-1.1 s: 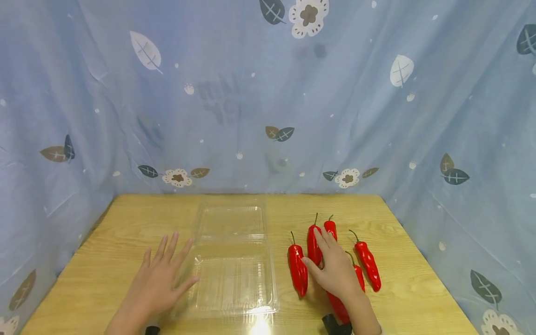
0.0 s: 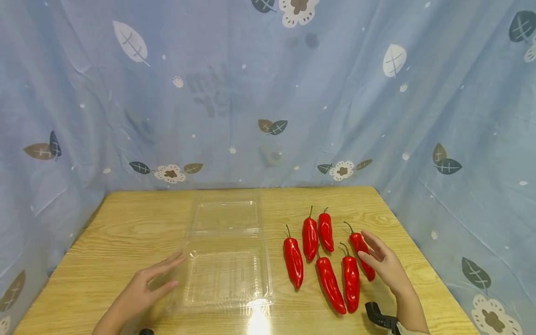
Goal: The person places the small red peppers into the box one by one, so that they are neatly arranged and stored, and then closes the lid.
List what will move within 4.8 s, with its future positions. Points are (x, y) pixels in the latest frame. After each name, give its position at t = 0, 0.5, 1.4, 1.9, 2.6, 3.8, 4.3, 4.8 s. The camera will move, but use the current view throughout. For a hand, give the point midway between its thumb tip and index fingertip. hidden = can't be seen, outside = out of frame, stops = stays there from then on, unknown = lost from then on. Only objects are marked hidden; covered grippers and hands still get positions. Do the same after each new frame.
red chili pepper: (363, 255) (363, 255) (364, 255) (366, 253) (368, 250) (331, 251) (302, 254) (272, 254)
right hand: (363, 242) (364, 248) (362, 248) (366, 247) (371, 244) (333, 247) (305, 249) (272, 251)

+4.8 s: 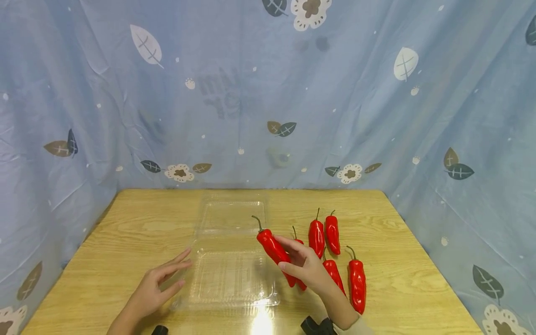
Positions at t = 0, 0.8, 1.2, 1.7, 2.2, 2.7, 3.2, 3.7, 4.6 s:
red chili pepper: (278, 255) (238, 264) (232, 273) (232, 281) (232, 286) (233, 290) stops
right hand: (278, 251) (234, 261) (227, 274) (226, 284) (227, 291) (227, 294) (226, 293) (224, 276) (247, 259)

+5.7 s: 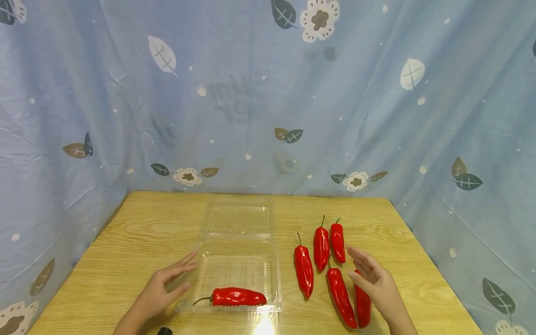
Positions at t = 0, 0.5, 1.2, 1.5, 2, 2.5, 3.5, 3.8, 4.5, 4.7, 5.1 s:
red chili pepper: (363, 300) (363, 300) (365, 298) (370, 299) (372, 299) (373, 298) (369, 289) (360, 283) (318, 258) (304, 257) (279, 258)
right hand: (352, 261) (377, 275) (367, 284) (365, 284) (366, 287) (369, 286) (368, 275) (358, 270) (314, 250) (301, 248) (275, 250)

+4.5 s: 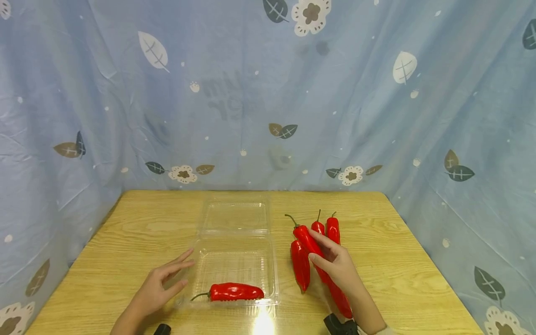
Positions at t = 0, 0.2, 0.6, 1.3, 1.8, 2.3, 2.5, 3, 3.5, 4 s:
red chili pepper: (313, 251) (299, 251) (275, 252) (246, 258) (243, 269) (242, 273) stops
right hand: (310, 244) (297, 243) (271, 245) (240, 255) (234, 269) (234, 275) (234, 277) (234, 279) (232, 273) (235, 258)

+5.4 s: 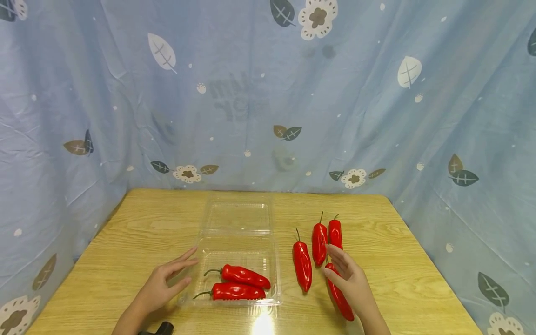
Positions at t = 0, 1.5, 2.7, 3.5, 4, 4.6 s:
red chili pepper: (338, 293) (339, 289) (341, 286) (340, 279) (327, 266) (300, 245)
right hand: (327, 258) (338, 284) (342, 284) (339, 274) (326, 263) (300, 244)

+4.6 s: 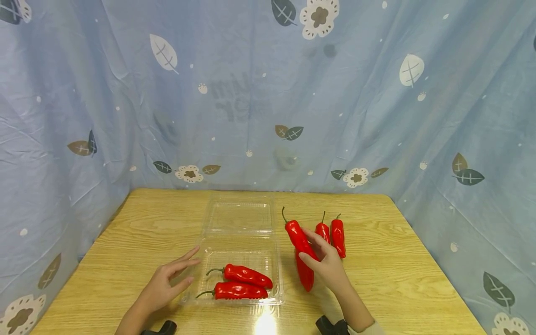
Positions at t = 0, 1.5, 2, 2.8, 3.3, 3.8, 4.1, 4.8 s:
red chili pepper: (302, 245) (252, 251) (247, 256) stops
right hand: (302, 243) (247, 252) (242, 259) (243, 260) (244, 250) (256, 237) (271, 228) (321, 218)

